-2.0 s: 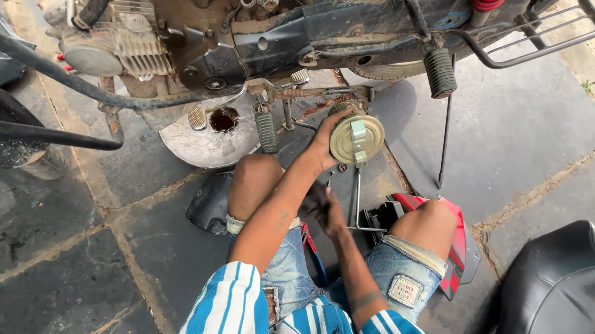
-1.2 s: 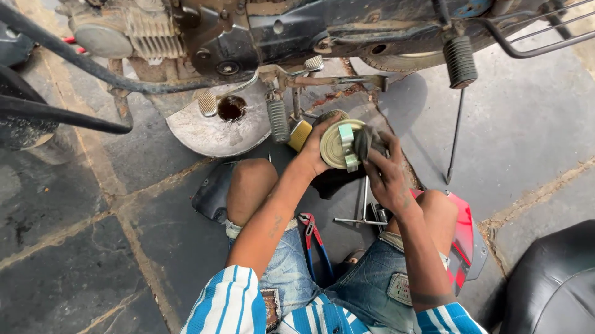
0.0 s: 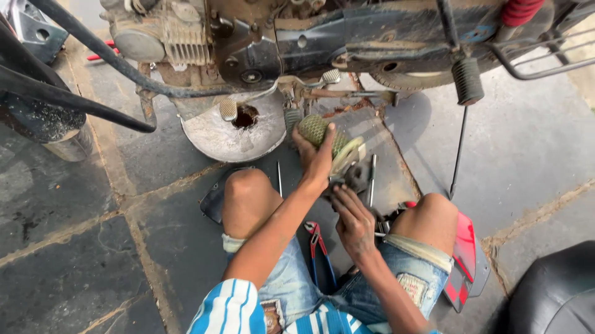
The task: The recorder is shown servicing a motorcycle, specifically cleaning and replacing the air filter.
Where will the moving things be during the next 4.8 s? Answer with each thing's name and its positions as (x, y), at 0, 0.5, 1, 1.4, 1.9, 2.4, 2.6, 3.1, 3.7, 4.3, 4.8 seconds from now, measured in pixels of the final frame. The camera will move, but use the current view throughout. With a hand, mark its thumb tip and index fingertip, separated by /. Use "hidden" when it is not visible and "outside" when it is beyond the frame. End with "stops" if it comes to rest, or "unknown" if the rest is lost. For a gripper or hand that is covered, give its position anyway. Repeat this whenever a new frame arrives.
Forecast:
perforated metal filter holder with round cap: (331, 144) (319, 143) (319, 147) (320, 142) (310, 144) (324, 135) (334, 144) (340, 152) (347, 177) (369, 185) (380, 163)
dark cleaning rag: (353, 178) (381, 166) (335, 190) (338, 182) (310, 243) (311, 252) stops
yellow pleated air filter: hidden hidden hidden hidden hidden hidden hidden (440, 142) (380, 139) (363, 145) (368, 146)
left hand: (337, 128)/(302, 124) (320, 125)/(290, 114) (318, 124)/(295, 120) (307, 125)/(288, 124) (302, 128)/(278, 125) (337, 140)/(314, 113) (347, 151)/(324, 115) (348, 170)/(348, 126) (369, 183)/(356, 133) (341, 161)/(326, 113) (327, 158)/(331, 133)
right hand: (346, 209)/(334, 195) (405, 165)/(409, 157) (349, 177)/(346, 166) (347, 180)/(346, 175) (320, 209)/(320, 199) (339, 174)/(336, 172) (336, 159)/(326, 151) (448, 179)/(441, 176) (380, 183)/(427, 148) (341, 197)/(382, 155) (368, 185)/(405, 167)

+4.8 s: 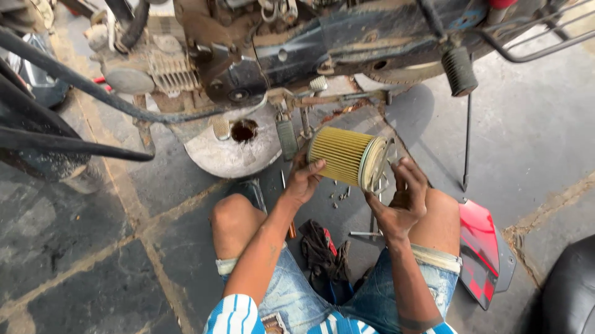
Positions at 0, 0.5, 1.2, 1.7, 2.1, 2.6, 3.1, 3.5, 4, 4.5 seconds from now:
perforated metal filter holder with round cap: (377, 164) (372, 122) outside outside outside outside outside outside outside outside
yellow pleated air filter: (344, 157) (335, 123) outside outside outside outside outside outside outside outside
left hand: (323, 164)/(326, 138) (324, 155)/(321, 127) outside outside outside outside outside outside outside outside
right hand: (366, 188)/(400, 166) (361, 155)/(385, 121) outside outside outside outside outside outside outside outside

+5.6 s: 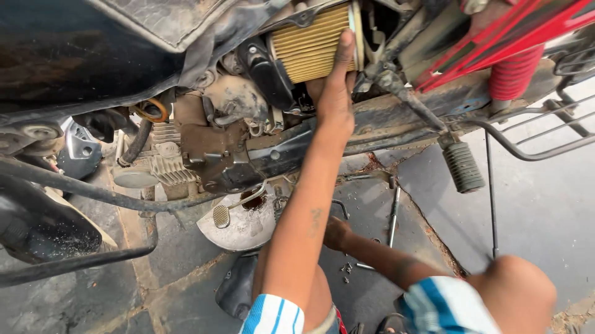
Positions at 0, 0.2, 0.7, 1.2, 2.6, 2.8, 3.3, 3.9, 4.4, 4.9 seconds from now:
perforated metal filter holder with round cap: (360, 37) (360, 28) (366, 36) (364, 43) (363, 48) (363, 44) (365, 51) (364, 53) (366, 70) (355, 62)
yellow pleated air filter: (312, 45) (307, 37) (312, 42) (314, 52) (316, 55) (315, 51) (319, 57) (315, 60) (311, 71) (310, 69)
orange-handled screwdriver: hidden (387, 220) (451, 73) (447, 47) (440, 57) (445, 51) (442, 54) (434, 45) (432, 63) (466, 89)
left hand: (350, 47)/(335, 42) (347, 40)/(327, 33) (351, 44)/(318, 44) (352, 48)/(319, 42) (351, 50)/(323, 39) (350, 49)/(323, 41) (353, 50)/(323, 37) (350, 55)/(319, 44) (345, 44)/(312, 38) (344, 55)/(322, 52)
right hand: (326, 224)/(326, 224) (397, 236)/(384, 218) (464, 114)/(475, 77) (469, 66)/(479, 36) (453, 76)/(458, 56) (462, 70)/(470, 46) (476, 73)/(494, 53) (471, 62)/(463, 33) (483, 72)/(486, 57) (471, 110)/(448, 66)

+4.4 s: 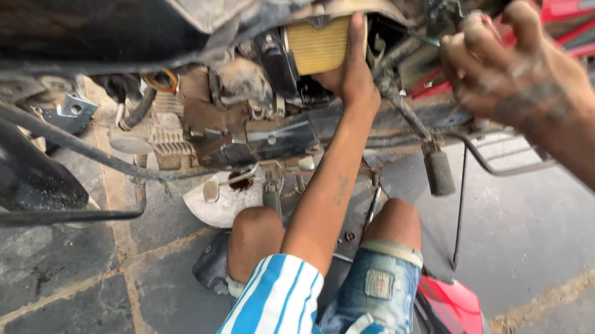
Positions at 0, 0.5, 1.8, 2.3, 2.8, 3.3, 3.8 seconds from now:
perforated metal filter holder with round cap: (374, 46) (364, 39) (383, 5) stops
yellow pleated air filter: (323, 45) (322, 43) (332, 25) stops
orange-handled screwdriver: (433, 43) (460, 69) (426, 36) (426, 34) (425, 38) (431, 23) (424, 26)
left hand: (357, 20)/(326, 13) (355, 31)/(334, 29) (350, 55)/(295, 45) (358, 26)/outside (350, 44)/(312, 10) (359, 7)/outside (346, 52)/(306, 8)
right hand: (477, 54)/(481, 41) (463, 89)/(447, 48) (464, 60)/(447, 32) (457, 60)/(449, 34) (463, 56)/(447, 30) (468, 52)/(454, 30) (465, 55)/(451, 39)

